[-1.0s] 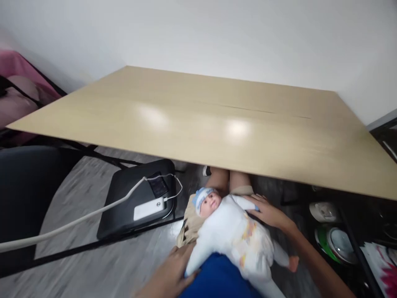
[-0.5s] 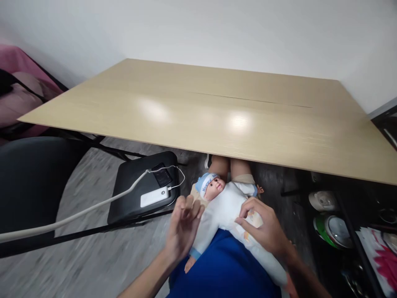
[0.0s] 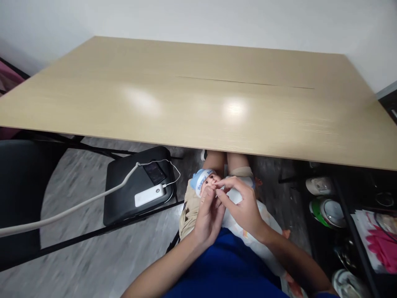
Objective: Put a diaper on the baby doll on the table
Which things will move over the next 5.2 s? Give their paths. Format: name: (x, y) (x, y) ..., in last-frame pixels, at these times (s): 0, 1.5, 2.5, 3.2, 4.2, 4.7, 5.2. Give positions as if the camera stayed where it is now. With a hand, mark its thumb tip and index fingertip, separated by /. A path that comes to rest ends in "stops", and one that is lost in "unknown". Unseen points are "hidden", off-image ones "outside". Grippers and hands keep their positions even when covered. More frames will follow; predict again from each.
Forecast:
baby doll in white outfit: (234, 220) (234, 220) (234, 220) (234, 220) (239, 211) (232, 209) (224, 216)
white diaper with orange print: (253, 235) hidden (255, 225) (253, 224) (276, 242) (267, 216) (258, 192)
left hand: (211, 185)/(218, 181) (224, 184)/(228, 182) (249, 221)/(249, 209) (248, 216)/(246, 212) (298, 216)/(275, 209) (262, 226)/(265, 213) (248, 230)/(253, 227)
right hand: (218, 190)/(216, 188) (234, 189)/(228, 183) (251, 198)/(248, 199) (247, 199)/(237, 197) (271, 236)/(280, 240) unknown

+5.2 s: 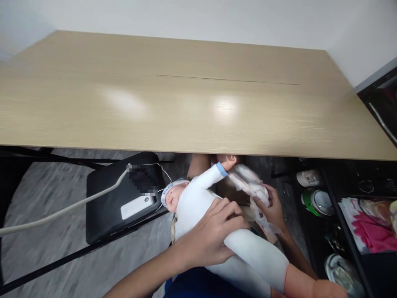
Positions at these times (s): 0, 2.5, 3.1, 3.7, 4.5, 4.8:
baby doll in white outfit: (214, 228) (217, 233) (237, 204) (220, 153) (214, 97) (213, 86)
white diaper with orange print: (251, 192) (242, 189) stops
right hand: (254, 197)/(260, 186) (217, 196)/(214, 193) (261, 162)/(257, 153) (253, 139)/(258, 136) (237, 93)/(243, 92) (235, 84)/(241, 84)

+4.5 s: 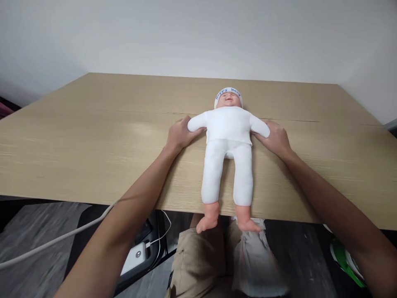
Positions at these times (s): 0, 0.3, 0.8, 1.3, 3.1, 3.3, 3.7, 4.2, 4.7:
baby doll in white outfit: (228, 139) (227, 125) (226, 113) (227, 113) (228, 110) stops
white diaper with orange print: (256, 262) (256, 262) hidden hidden hidden (253, 288) (242, 235) (238, 239) (230, 219)
left hand: (204, 128)/(192, 128) (204, 117)/(193, 116) (206, 109)/(194, 107) (194, 114)/(188, 105) unknown
right hand: (253, 131)/(258, 129) (249, 120)/(255, 119) (245, 110)/(253, 108) (259, 117)/(261, 109) unknown

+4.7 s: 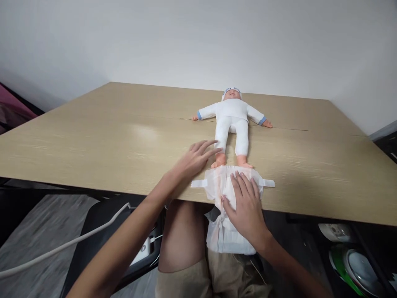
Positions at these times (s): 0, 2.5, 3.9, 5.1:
baby doll in white outfit: (232, 118) (227, 108) (230, 119) (231, 130)
white diaper with orange print: (232, 209) (228, 148) (229, 144) (234, 119)
left hand: (208, 157)/(221, 150) (241, 124)/(245, 110) (211, 158)/(218, 147) (223, 106)/(220, 113)
right hand: (225, 195)/(230, 175) (244, 152)/(242, 142) (251, 155)/(243, 142) (248, 113)/(247, 118)

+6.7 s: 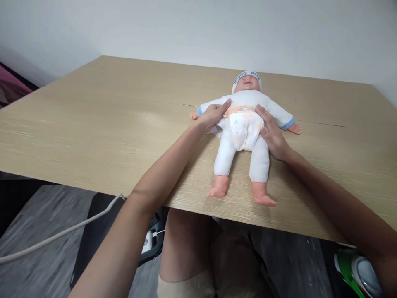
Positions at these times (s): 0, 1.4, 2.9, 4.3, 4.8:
left hand: (232, 96)/(225, 114) (266, 130)/(265, 118) (262, 129)/(271, 102) (210, 117)/(205, 128) (223, 103)/(217, 116)
right hand: (260, 130)/(254, 109) (274, 135)/(280, 141) (267, 135)/(257, 115) (226, 126)/(226, 132) (239, 90)/(237, 106)

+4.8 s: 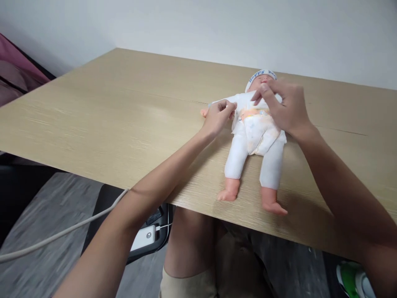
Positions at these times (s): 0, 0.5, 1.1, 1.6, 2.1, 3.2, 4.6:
left hand: (236, 103)/(229, 116) (244, 96)/(245, 115) (241, 111)/(237, 106) (250, 157)/(241, 157) (253, 151)/(241, 152) (243, 150)/(231, 135) unknown
right hand: (256, 91)/(252, 107) (248, 104)/(257, 118) (255, 112)/(257, 106) (260, 175)/(266, 178) (264, 159)/(263, 155) (261, 153)/(270, 153) (259, 149)/(260, 155)

